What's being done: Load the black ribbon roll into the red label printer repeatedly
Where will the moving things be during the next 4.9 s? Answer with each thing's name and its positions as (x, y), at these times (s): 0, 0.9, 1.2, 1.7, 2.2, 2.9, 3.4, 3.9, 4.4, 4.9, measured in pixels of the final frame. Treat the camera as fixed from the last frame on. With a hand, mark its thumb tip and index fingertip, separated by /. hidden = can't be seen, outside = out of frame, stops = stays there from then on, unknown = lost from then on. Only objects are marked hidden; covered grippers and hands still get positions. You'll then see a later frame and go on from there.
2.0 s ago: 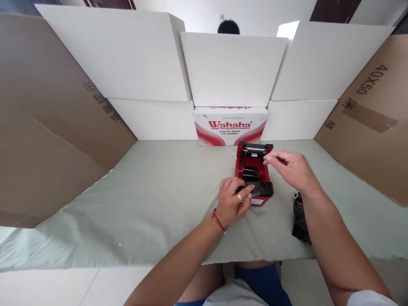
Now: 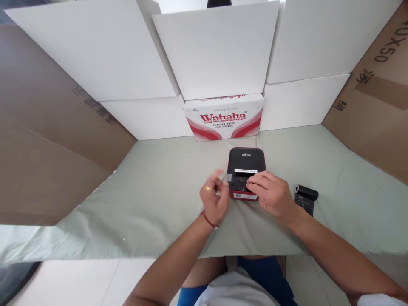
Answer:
black ribbon roll: (244, 169) (244, 169) (244, 169) (245, 170) (279, 181) (263, 207) stops
black ribbon roll: (306, 197) (306, 197) (306, 197) (306, 197) (306, 197) (307, 200) (275, 186) (245, 165) (243, 172) (244, 168)
left hand: (223, 182)/(222, 167) (230, 177)/(222, 155) (232, 177)/(228, 162) (230, 176)/(229, 161) (230, 176)/(230, 161) (229, 176)/(230, 162) (229, 175)/(229, 162) (231, 175)/(229, 163) (243, 191)/(245, 181) (250, 200)/(259, 189)
right hand: (257, 186)/(242, 191) (259, 185)/(246, 190) (255, 171)/(246, 172) (250, 167)/(248, 163) (285, 169)/(284, 165) (307, 193)/(301, 187) (280, 183)/(274, 171) (250, 163)/(245, 156) (245, 164)/(243, 164) (258, 142)/(252, 137)

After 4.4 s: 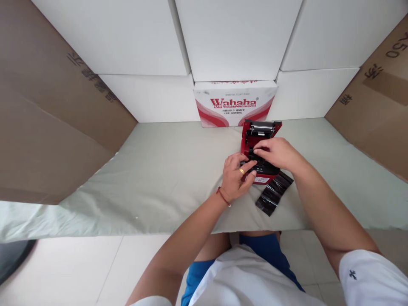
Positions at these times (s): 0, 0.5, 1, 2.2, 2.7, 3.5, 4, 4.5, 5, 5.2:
black ribbon roll: (279, 185) (279, 185) (279, 185) (279, 185) (279, 185) (279, 185) (279, 185) (279, 185) (281, 181) (285, 178)
black ribbon roll: (254, 156) (256, 153) hidden hidden hidden (254, 155) (272, 152) (315, 199) (311, 195) (311, 195)
left hand: (257, 173)/(259, 165) (262, 182)/(271, 172) (262, 181)/(271, 171) (237, 158)/(234, 147) (243, 159)/(232, 137) (242, 160)/(239, 145) stops
right hand: (256, 149)/(253, 150) (273, 127)/(265, 123) (276, 159)/(270, 145) (271, 170)/(265, 170) (273, 170)/(271, 178) (254, 151)/(254, 150) (272, 154)/(274, 151) (297, 182)/(295, 177) (284, 180)/(281, 176) (279, 175)/(272, 171)

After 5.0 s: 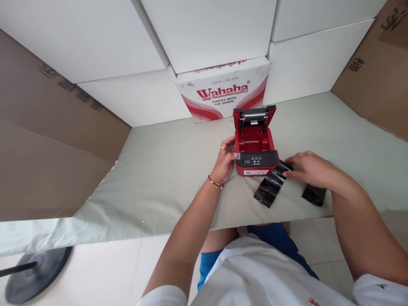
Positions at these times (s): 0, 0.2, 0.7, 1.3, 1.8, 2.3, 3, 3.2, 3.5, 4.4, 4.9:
black ribbon roll: (279, 174) (284, 170) (282, 153) (250, 146) stops
left hand: (237, 154)/(234, 139) (238, 154)/(234, 139) (238, 153)/(234, 139) (239, 153)/(235, 140) (239, 161)/(236, 148) (257, 175)/(265, 164) (253, 173)/(261, 161) (253, 173)/(261, 162) (242, 166)/(245, 153) (239, 155)/(230, 134) (238, 154)/(233, 138)
right hand: (286, 169)/(283, 165) (281, 164)/(273, 160) (286, 150)/(279, 137) (254, 140)/(249, 137) (262, 127)/(257, 129) (265, 124)/(255, 120) (272, 151)/(267, 159) (272, 150)/(264, 155) (276, 162)/(258, 159) (275, 159)/(259, 158) (255, 143)/(253, 142)

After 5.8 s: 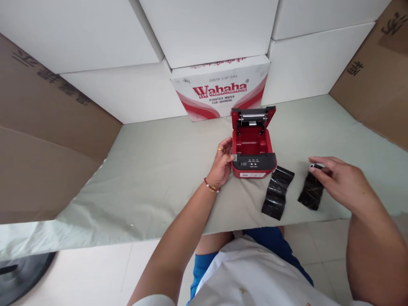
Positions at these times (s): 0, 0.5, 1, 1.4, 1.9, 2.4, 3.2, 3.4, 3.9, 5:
black ribbon roll: (316, 178) (316, 174) (265, 153) (248, 146) stops
left hand: (235, 156)/(232, 140) (235, 155)/(233, 140) (235, 155)/(232, 141) (236, 156)/(233, 141) (233, 153)/(231, 145) (261, 183)/(270, 169) (262, 182)/(270, 168) (262, 182)/(270, 171) (237, 166)/(238, 153) (236, 157)/(230, 139)
right hand: (309, 169)/(305, 163) (316, 169)/(313, 168) (263, 148)/(256, 141) (248, 143)/(245, 139) (258, 162)/(249, 160) (271, 179)/(258, 174) unknown

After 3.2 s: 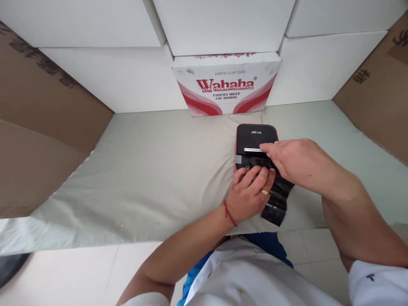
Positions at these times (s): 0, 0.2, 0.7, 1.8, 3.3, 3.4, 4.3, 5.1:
black ribbon roll: (279, 196) (279, 196) (279, 196) (279, 196) (279, 196) (288, 196) (258, 153) (254, 148)
left hand: (266, 186)/(275, 172) (266, 186)/(275, 175) (241, 168)/(244, 155) (240, 158)/(233, 138) (239, 157)/(235, 142) (239, 157)/(235, 142) (240, 158)/(235, 142) (251, 182)/(258, 166)

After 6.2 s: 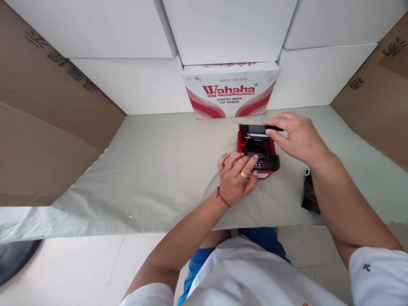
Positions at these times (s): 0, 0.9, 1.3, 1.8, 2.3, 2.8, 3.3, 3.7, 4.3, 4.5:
black ribbon roll: (254, 148) (254, 148) (254, 148) (254, 148) (254, 148) (254, 148) (254, 148) (251, 149) (308, 180) (287, 186)
left hand: (254, 172)/(261, 159) (254, 173)/(262, 164) (255, 176)/(261, 167) (251, 175)/(261, 166) (242, 153)/(239, 133) (243, 157)/(237, 123) (243, 157)/(239, 124) (243, 157)/(241, 127) stops
right hand: (268, 130)/(258, 124) (273, 142)/(258, 138) (269, 153)/(255, 151) (268, 151)/(257, 155) (281, 176)/(258, 169) (279, 177)/(259, 168) (263, 144)/(252, 144) (258, 146)/(255, 145) (308, 176)/(307, 171) (294, 181)/(292, 176)

